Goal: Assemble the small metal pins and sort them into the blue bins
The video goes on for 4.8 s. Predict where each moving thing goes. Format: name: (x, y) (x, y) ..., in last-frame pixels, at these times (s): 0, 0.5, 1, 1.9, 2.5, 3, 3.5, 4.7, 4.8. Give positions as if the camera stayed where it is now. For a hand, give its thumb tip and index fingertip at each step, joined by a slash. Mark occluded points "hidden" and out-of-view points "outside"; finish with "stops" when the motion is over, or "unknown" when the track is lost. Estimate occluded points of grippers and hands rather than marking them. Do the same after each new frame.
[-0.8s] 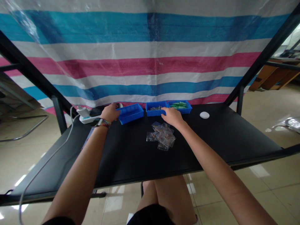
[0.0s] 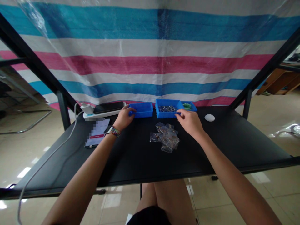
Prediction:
blue plastic bin: (169, 109) (189, 128) (195, 131) (194, 126) (187, 127) (178, 129) (172, 128) (180, 127) (181, 127)
bunch of small metal pins: (168, 109) (189, 128) (193, 132) (193, 128) (185, 130) (179, 134) (167, 136) (169, 133) (169, 133)
left hand: (134, 115)/(136, 112) (135, 113)/(136, 111) (161, 129)/(164, 119) (166, 134)/(168, 132) (168, 139)/(169, 132) (160, 128)/(164, 125) stops
right hand: (176, 115)/(175, 115) (200, 134)/(197, 133) (202, 131)/(204, 135) (195, 116)/(192, 112) (188, 116)/(190, 110) (177, 117)/(183, 109) (167, 118)/(175, 106) (174, 117)/(179, 103) (174, 118)/(179, 103)

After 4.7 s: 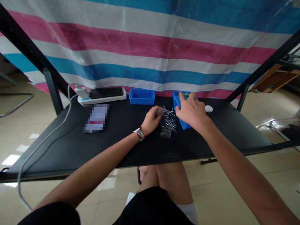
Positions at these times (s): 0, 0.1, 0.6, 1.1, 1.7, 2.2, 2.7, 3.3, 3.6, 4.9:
blue plastic bin: (182, 115) (183, 115) (189, 109) (177, 87) (165, 92) (165, 95) (166, 97) (165, 99) (165, 99) (166, 97)
left hand: (161, 115)/(164, 112) (161, 115)/(164, 112) (166, 119)/(167, 114) (174, 127)/(173, 116) (174, 123)/(174, 114) (175, 123)/(175, 114) (176, 124)/(175, 116) stops
right hand: (176, 106)/(181, 92) (176, 106)/(181, 92) (186, 102)/(188, 89) (179, 79)/(178, 76) (163, 86)/(163, 85) (161, 90)/(158, 89) (162, 91)/(158, 91) (162, 93)/(157, 92) (162, 93)/(160, 90) (178, 94)/(175, 90)

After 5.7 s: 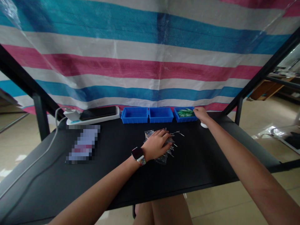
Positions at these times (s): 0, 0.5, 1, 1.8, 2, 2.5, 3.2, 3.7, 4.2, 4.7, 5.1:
blue plastic bin: (186, 114) (194, 117) (194, 121) (193, 133) (196, 133) (202, 131) (208, 128) (196, 112) (184, 114) stops
pile of clear plastic bags: (159, 149) (160, 149) (160, 148) (154, 140) (153, 140) (154, 140) (154, 140) (154, 140) (154, 140) (159, 152) (158, 148)
pile of green plastic packets: (185, 113) (194, 116) (191, 126) (186, 150) (186, 149) (186, 148) (188, 147) (189, 148) (188, 148) (186, 147) (181, 145)
left hand: (171, 144)/(172, 137) (171, 142)/(172, 139) (173, 141)/(173, 135) (180, 155)/(183, 137) (182, 159)/(185, 138) (182, 167)/(191, 154) (181, 164)/(190, 153) (181, 164)/(190, 153) (182, 162)/(189, 153) (164, 135)/(167, 130) (175, 152)/(176, 136)
right hand: (193, 110)/(196, 113) (206, 112)/(205, 111) unknown

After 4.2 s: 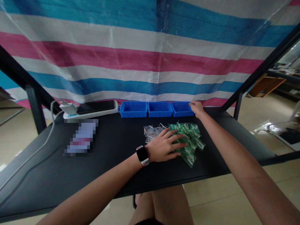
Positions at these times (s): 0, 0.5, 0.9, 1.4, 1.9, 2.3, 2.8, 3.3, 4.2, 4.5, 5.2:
pile of clear plastic bags: (152, 134) (158, 145) (156, 142) (151, 140) (155, 150) (159, 149) (164, 149) (165, 145) (178, 134) (176, 134) (180, 145)
bunch of small metal pins: (171, 139) (171, 139) (171, 139) (171, 139) (171, 139) (171, 139) (171, 139) (166, 140) (157, 142) (166, 141) hidden
pile of green plastic packets: (187, 141) (184, 140) (177, 138) (170, 139) (175, 137) (174, 132) (168, 126) (171, 128) (166, 126) (166, 125) (162, 126)
left hand: (180, 154)/(187, 146) (163, 128)/(166, 123) (174, 145)/(174, 130) (170, 136)/(169, 127) (170, 129)/(176, 129) (159, 134)/(163, 130) (166, 140)/(167, 134) (149, 129)/(154, 127) (145, 144)/(148, 132) (157, 144)/(159, 132) (164, 140)/(167, 127)
right hand: (189, 103)/(189, 104) (196, 137)/(199, 127) (175, 132)/(176, 123) (164, 132)/(161, 121) (149, 165)/(153, 144) (177, 149)/(167, 145) (173, 134)/(165, 131) (135, 174)/(129, 160) (167, 141)/(159, 144) (175, 137)/(171, 130) (175, 131)/(177, 120)

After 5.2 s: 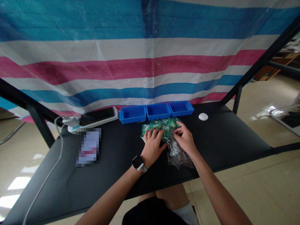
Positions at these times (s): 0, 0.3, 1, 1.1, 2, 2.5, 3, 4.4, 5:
pile of clear plastic bags: (178, 154) (176, 160) (176, 160) (176, 160) (185, 141) (177, 134) hidden (179, 136) (179, 136)
pile of green plastic packets: (162, 129) (162, 130) (162, 131) (162, 132) (159, 132) (157, 135) (158, 139) (156, 144) (158, 146)
left hand: (165, 143)/(166, 131) (165, 143)/(166, 131) (165, 145)/(165, 125) (164, 146)/(166, 125) (164, 150)/(161, 144) (167, 150)/(169, 141) (166, 156)/(166, 144) (155, 134)/(159, 126) (151, 140)/(152, 131)
right hand: (175, 134)/(176, 122) (173, 129)/(173, 123) (167, 127)/(165, 123) (167, 127)/(165, 122) (179, 150)/(175, 144) (177, 134)/(175, 125) (165, 133)/(162, 125) (155, 169)/(151, 153) (175, 158)/(165, 147)

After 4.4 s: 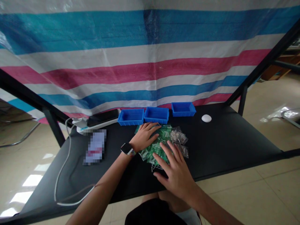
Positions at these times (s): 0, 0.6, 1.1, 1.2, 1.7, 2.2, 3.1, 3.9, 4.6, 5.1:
pile of clear plastic bags: (179, 140) (179, 140) (176, 139) (175, 139) (174, 138) (171, 138) (171, 137) (168, 133) (165, 134) (163, 135)
left hand: (158, 135)/(162, 127) (154, 140)/(154, 132) (166, 173)/(167, 148) (169, 172)/(170, 147) (153, 152)/(156, 138) (170, 149)/(173, 135) (164, 143)/(171, 135) (171, 146)/(170, 138) (173, 156)/(173, 143) (139, 123)/(140, 119)
right hand: (157, 169)/(153, 153) (177, 159)/(167, 147) (168, 137)/(166, 127) (166, 138)/(162, 131) (182, 131)/(177, 130) (176, 138)/(169, 135) (168, 163)/(164, 145) (173, 132)/(167, 127) (168, 117)/(163, 112) (182, 115)/(178, 114)

